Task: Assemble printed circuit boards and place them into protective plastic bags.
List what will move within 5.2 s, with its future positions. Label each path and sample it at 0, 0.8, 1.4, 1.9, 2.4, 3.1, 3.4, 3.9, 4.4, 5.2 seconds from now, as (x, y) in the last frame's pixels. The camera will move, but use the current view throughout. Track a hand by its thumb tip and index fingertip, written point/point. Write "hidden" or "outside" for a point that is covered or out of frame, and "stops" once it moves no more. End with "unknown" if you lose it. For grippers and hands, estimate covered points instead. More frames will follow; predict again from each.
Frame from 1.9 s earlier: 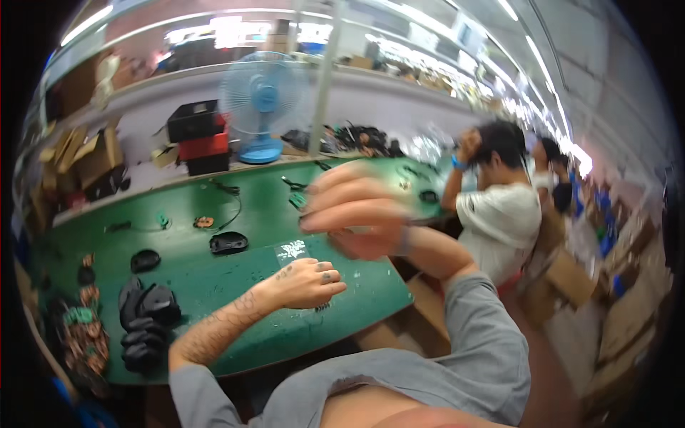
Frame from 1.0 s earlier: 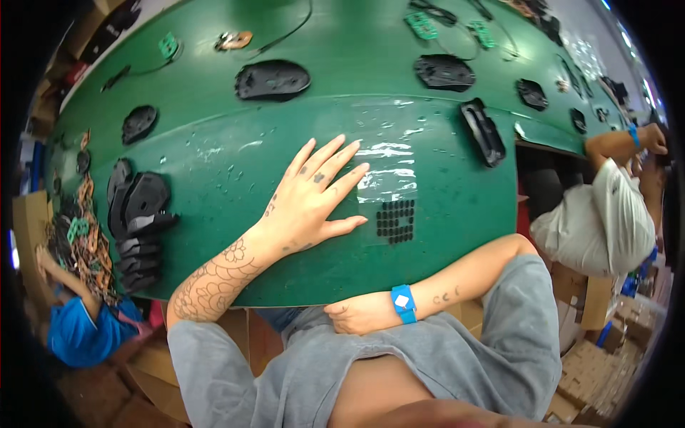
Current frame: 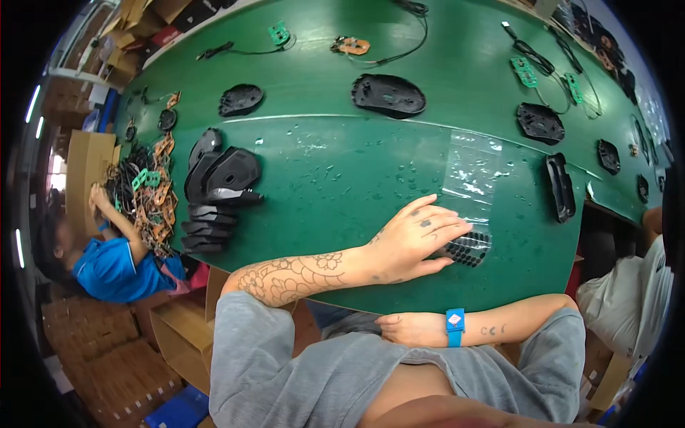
left hand: (444, 262)/(469, 228) (440, 241)/(464, 228) (439, 245)/(458, 225) (436, 241)/(451, 227) (428, 239)/(443, 234) (422, 243)/(436, 238) (422, 242)/(436, 238) (422, 242)/(433, 239) (432, 243)/(432, 240) (438, 239)/(444, 233)

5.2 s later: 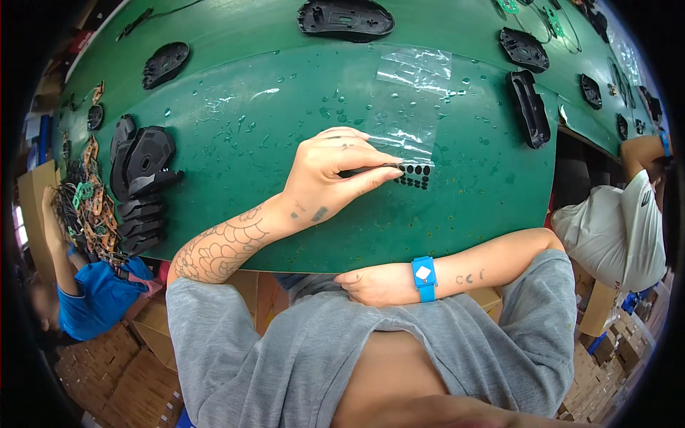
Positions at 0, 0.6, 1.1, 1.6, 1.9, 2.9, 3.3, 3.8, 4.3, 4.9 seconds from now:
left hand: (385, 176)/(391, 167) (388, 176)/(398, 161) (387, 176)/(400, 159) (357, 173)/(382, 163) (358, 173)/(379, 167) (362, 177)/(389, 161) (362, 177)/(386, 160) (370, 175)/(389, 154) (365, 177)/(393, 161) (355, 175)/(390, 158)

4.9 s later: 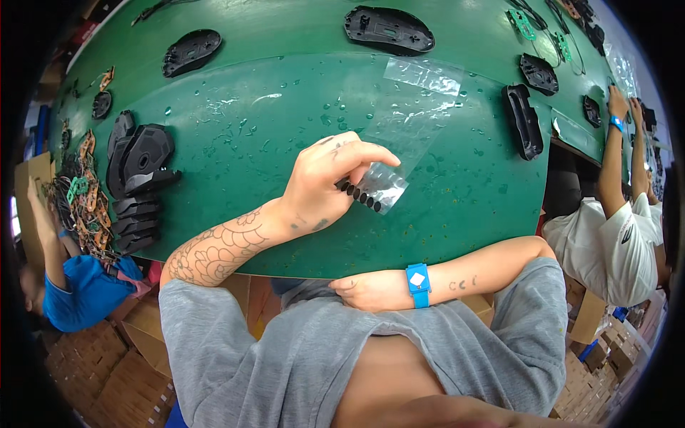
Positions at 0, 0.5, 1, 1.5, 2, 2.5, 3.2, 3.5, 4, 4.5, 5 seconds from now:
clear plastic sheet with black adhesive pads: (409, 134) (413, 132) (473, 153) (494, 185) (490, 189) (469, 168) (458, 152) (453, 165) stops
left hand: (353, 180)/(389, 165) (358, 182)/(389, 163) (388, 202)/(406, 175) (432, 174)/(454, 119) (418, 178)/(441, 138) (407, 164)/(430, 147) (399, 154)/(419, 109) (406, 159)/(418, 108) (296, 4)/outside (117, 87)/(112, 97) (140, 56)/(135, 57)
right hand: (358, 293)/(355, 288) (357, 295)/(354, 287) (357, 303)/(347, 303) (481, 101)/(502, 67) (468, 117)/(467, 67) (469, 102)/(463, 68) (470, 123)/(464, 102) (435, 154)/(433, 146) (437, 151)/(435, 143) (424, 147)/(430, 142) (421, 121)/(439, 112)

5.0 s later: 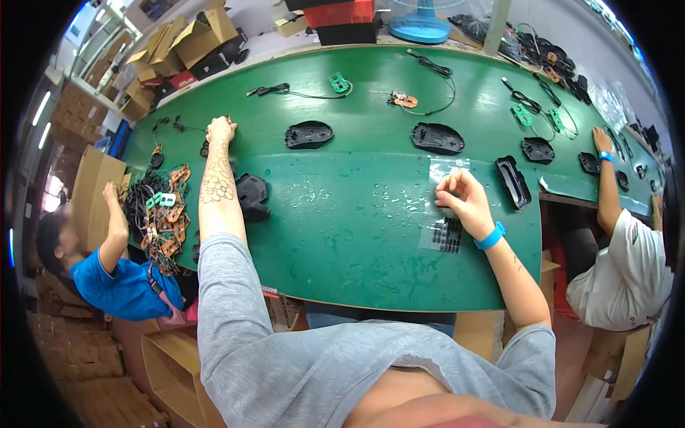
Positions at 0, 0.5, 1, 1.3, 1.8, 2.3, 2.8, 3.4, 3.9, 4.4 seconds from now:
orange circuit board with black cable: (226, 121) (273, 120) (260, 82) (402, 160) (422, 210) (422, 210) (421, 210) (436, 186) (434, 185) (434, 192)
left hand: (235, 126)/(229, 125) (278, 120)/(268, 119) (245, 82)/(240, 74) (351, 164)/(358, 138) (413, 212)/(420, 189) (416, 215)/(424, 190) (416, 215)/(424, 190) (424, 215)/(438, 209) (435, 228)/(437, 224) (416, 185)/(410, 180)

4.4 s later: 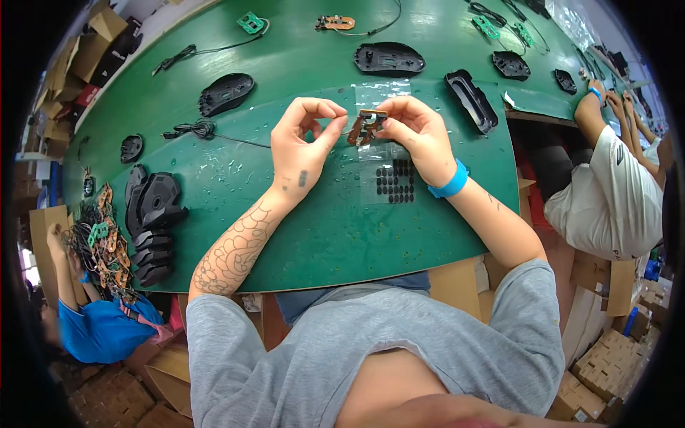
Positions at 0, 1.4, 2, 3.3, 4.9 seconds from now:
clear plastic sheet with black adhesive pads: (385, 150) (385, 150) (385, 150) (380, 140) (326, 154)
orange circuit board with black cable: (366, 127) (375, 128) (76, 115) (137, 106) (137, 106)
left hand: (340, 123)/(331, 120) (344, 129)/(336, 112) (69, 101)/(57, 110) (373, 191)/(371, 140) (321, 127)/(318, 94)
right hand: (382, 127)/(377, 110) (392, 126)/(383, 111) (376, 135)/(370, 132) (392, 118)/(388, 92) (372, 137)/(365, 102)

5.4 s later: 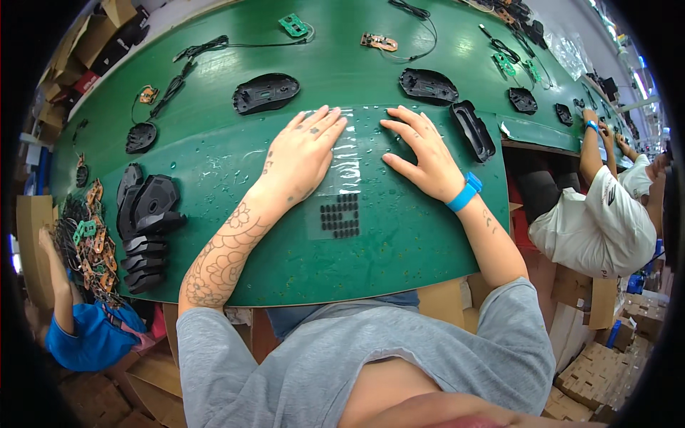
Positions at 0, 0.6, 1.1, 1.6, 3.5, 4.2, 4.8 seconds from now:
clear plastic sheet with black adhesive pads: (335, 177) (330, 180) (328, 178) (326, 179) (313, 179) (322, 175) (312, 179)
left hand: (334, 150)/(347, 123) (330, 141)/(341, 116) (334, 135)/(340, 115) (334, 134)/(340, 115) (332, 130)/(332, 108) (325, 132)/(325, 114) (317, 133)/(319, 119)

